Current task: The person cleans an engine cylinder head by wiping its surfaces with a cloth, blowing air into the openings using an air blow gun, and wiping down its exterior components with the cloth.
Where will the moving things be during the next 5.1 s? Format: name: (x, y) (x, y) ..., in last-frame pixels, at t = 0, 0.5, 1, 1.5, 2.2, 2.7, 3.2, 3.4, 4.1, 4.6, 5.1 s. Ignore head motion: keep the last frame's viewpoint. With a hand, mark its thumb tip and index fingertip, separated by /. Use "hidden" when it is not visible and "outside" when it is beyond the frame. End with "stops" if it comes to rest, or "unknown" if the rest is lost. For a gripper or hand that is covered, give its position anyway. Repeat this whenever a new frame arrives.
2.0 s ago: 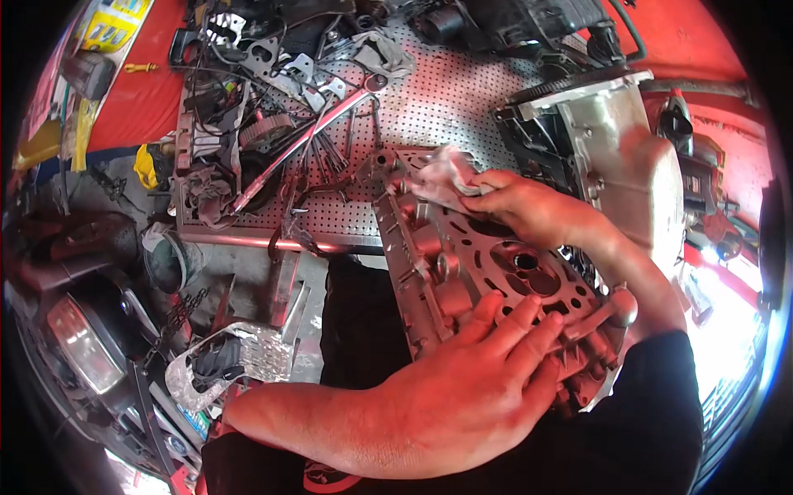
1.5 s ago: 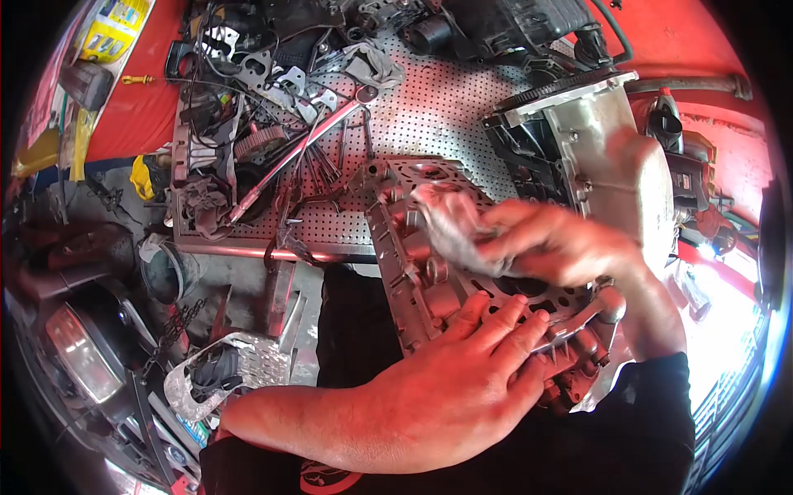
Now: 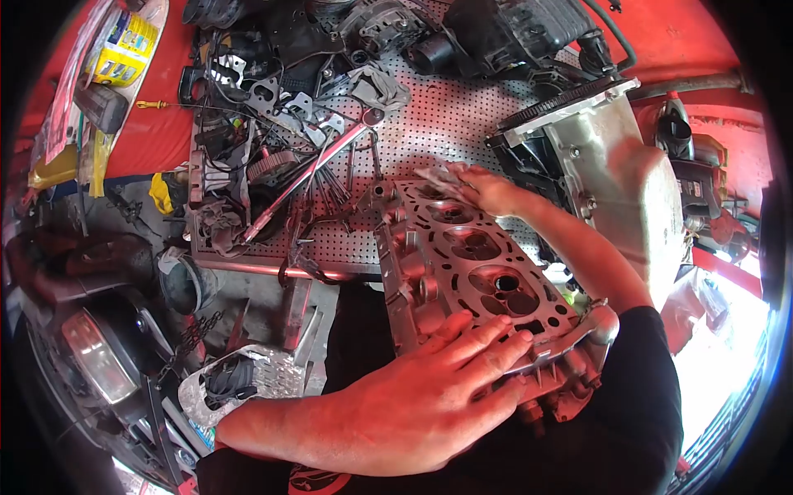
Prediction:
aluminum engine cylinder head: (477, 285) (495, 274) (489, 286) (491, 324) (505, 300) (485, 322) (468, 297) (471, 295) (454, 336) (453, 291) (469, 286)
gray-white wiping cloth: (446, 183) (470, 206) (613, 226) (563, 243) (511, 350) (489, 296) (395, 184) (467, 175) (669, 242) (611, 318) (619, 319)
left hand: (478, 427)/(523, 382) (480, 428)/(534, 379) (475, 465)/(535, 372) (559, 259)/(566, 260) (458, 352)/(485, 345) (455, 294)/(485, 286) (400, 183)/(405, 186) (464, 172)/(468, 170) (630, 329)/(654, 286) (278, 273)/(253, 273) (313, 270)/(301, 265)
right hand: (460, 192)/(446, 172) (505, 219)/(484, 210) (637, 229)/(627, 209) (589, 350)/(600, 288) (601, 331)/(598, 289) (600, 339)/(599, 295) (598, 339)/(594, 300) (597, 347)/(599, 297) (659, 319)/(671, 249) (615, 311)/(640, 255) (613, 292)/(636, 250)

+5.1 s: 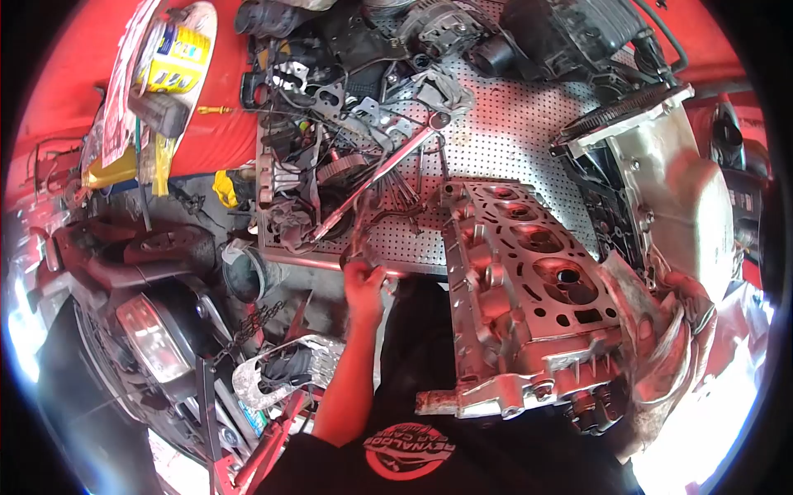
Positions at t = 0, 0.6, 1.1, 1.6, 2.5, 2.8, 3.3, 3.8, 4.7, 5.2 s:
aluminum engine cylinder head: (530, 297) (521, 293) (519, 284) (523, 283) (526, 280) (524, 281) (526, 280) (529, 272) stops
gray-white wiping cloth: (660, 340) (657, 354) (652, 348) (653, 362) (651, 362) (651, 363) (653, 358) (653, 355) (653, 349) (652, 344)
metal air blow gun with hose: (358, 241) (241, 169) (368, 117) (408, 98) (415, 75) (422, 87) (429, 95) (419, 108) (403, 135) (415, 141)
left hand: (381, 269)/(370, 264) (236, 235)/(228, 185) (364, 101)/(362, 127) (410, 71)/(395, 99) (423, 47)/(405, 71) (425, 63)/(406, 85) (432, 76)/(409, 98) (413, 81)/(400, 101) (384, 115)/(378, 134) (399, 126)/(387, 145)
right hand: (658, 314)/(683, 273) (661, 327)/(674, 304) (670, 317)/(675, 302) (672, 332)/(665, 323) (667, 329)/(659, 323) (666, 328)/(658, 322) (669, 330)/(658, 323) (676, 328)/(666, 320) (687, 321)/(673, 313) (687, 315)/(673, 308)

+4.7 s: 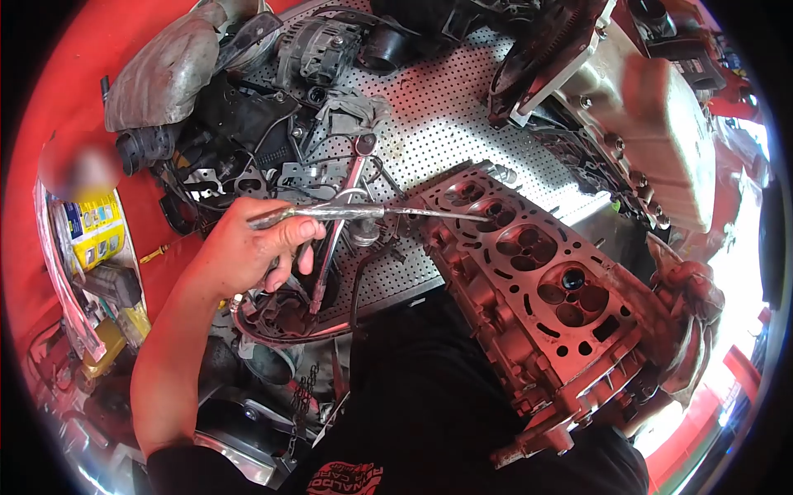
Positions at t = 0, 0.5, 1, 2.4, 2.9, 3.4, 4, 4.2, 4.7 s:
metal air blow gun with hose: (341, 213) (357, 212) (343, 237) (359, 323) (378, 363) (430, 369) (387, 378) (385, 353) (430, 322)
left hand: (311, 222)/(316, 236) (332, 223)/(332, 242) (308, 258)/(310, 256) (301, 375)/(297, 326) (323, 446)/(298, 353) (406, 436)/(339, 378) (345, 446)/(306, 370) (352, 421)/(318, 354) (358, 420)/(373, 351)
right hand: (702, 286)/(687, 276) (703, 286)/(686, 277) (702, 280)/(686, 274) (672, 288)/(689, 279) (669, 296)/(686, 287) (673, 292)/(689, 277) (675, 288)/(691, 265) (678, 285)/(694, 260) (679, 279)/(693, 249)

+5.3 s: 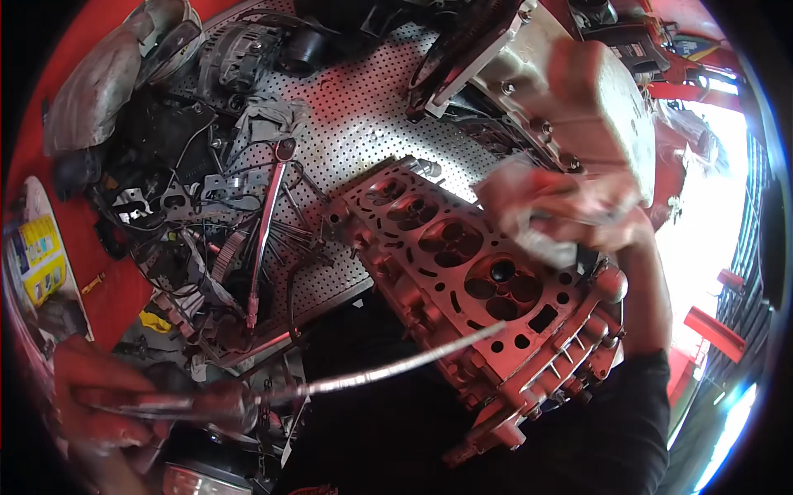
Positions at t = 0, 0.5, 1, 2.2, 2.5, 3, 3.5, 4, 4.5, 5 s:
aluminum engine cylinder head: (465, 287) (465, 287) (465, 287) (465, 287) (465, 287) (465, 287) (465, 287) (462, 270) (470, 282) (473, 284)
gray-white wiping cloth: (545, 210) (477, 170) (463, 173) (461, 175) (465, 170) (471, 146) (484, 107) (279, 169) (375, 148) (397, 157)
metal air blow gun with hose: (223, 403) (253, 365) (304, 314) (286, 256) (269, 259) (230, 235) (204, 244) stops
left hand: (137, 436)/(150, 396) (196, 400)/(206, 371) (230, 375)/(227, 327) (238, 294)/(238, 283) (218, 291)/(219, 278) (204, 277)/(217, 275) (256, 227)/(210, 199) (286, 178)/(272, 153) (351, 170)/(379, 174) (391, 172)/(391, 174)
right hand: (532, 225)/(508, 193) (471, 193)/(467, 191) (463, 214)/(457, 212) (469, 202)/(448, 198) (464, 193)/(446, 189) (468, 161)/(456, 165) (561, 57)/(466, 78) (610, 271)/(588, 201) (575, 326)/(588, 274) (583, 325)/(601, 273)

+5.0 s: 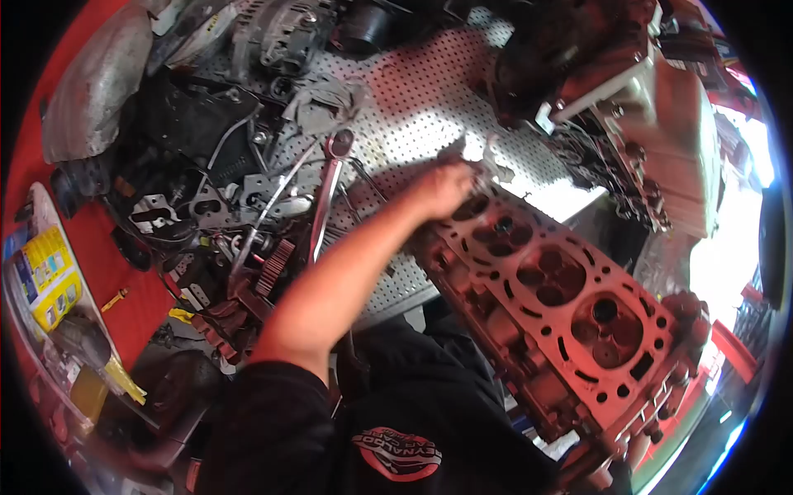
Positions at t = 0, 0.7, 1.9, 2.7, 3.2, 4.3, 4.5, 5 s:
aluminum engine cylinder head: (558, 316) (562, 329) (559, 298) (560, 320) (552, 311) (559, 226) (533, 205) (552, 256)
gray-white wiping cloth: (477, 163) (563, 301) (692, 335) (484, 171) (406, 195) (428, 236) (412, 286) outside
left hand: (472, 180)/(468, 180) (510, 317)/(545, 296) (646, 366)/(672, 323) (496, 193)/(485, 182) (413, 189)/(413, 185) (432, 269)/(433, 246) (409, 311)/(405, 284) outside
right hand: (657, 371)/(673, 315) (676, 372)/(696, 314) (687, 335)/(706, 282) (680, 332)/(693, 290) (679, 343)/(693, 308) (691, 173)/(706, 152) (699, 147)/(694, 121) (740, 192)/(697, 158)

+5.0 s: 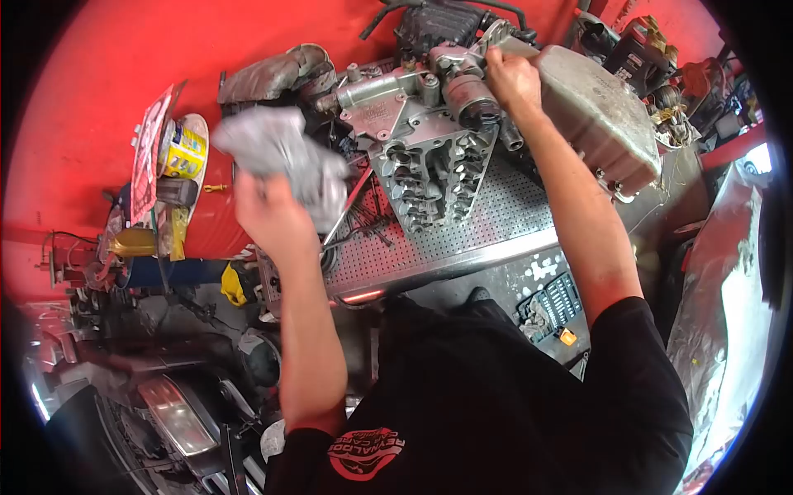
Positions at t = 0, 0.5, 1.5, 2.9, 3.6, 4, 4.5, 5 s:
aluminum engine cylinder head: (424, 142) (438, 145) (427, 130) (445, 149) (424, 156) (411, 158) (421, 157) (419, 158)
gray-white wiping cloth: (287, 158) (526, 67) (478, 237) (414, 187) (483, 234) (459, 235) (461, 230) (449, 265)
left hand: (280, 165)/(273, 141) (517, 56)/(510, 51) (427, 48)/(409, 67) (428, 44)/(409, 53) (393, 35)/(388, 47) (387, 39)/(384, 43) (399, 48)/(399, 48) (393, 38)/(389, 42)
right hand: (493, 48)/(495, 67) (500, 69)/(509, 50) (519, 221)/(501, 222) (383, 211)/(383, 184) (477, 234)/(484, 228) (456, 237)/(460, 232) (449, 226)/(455, 214) (469, 261)/(455, 251)

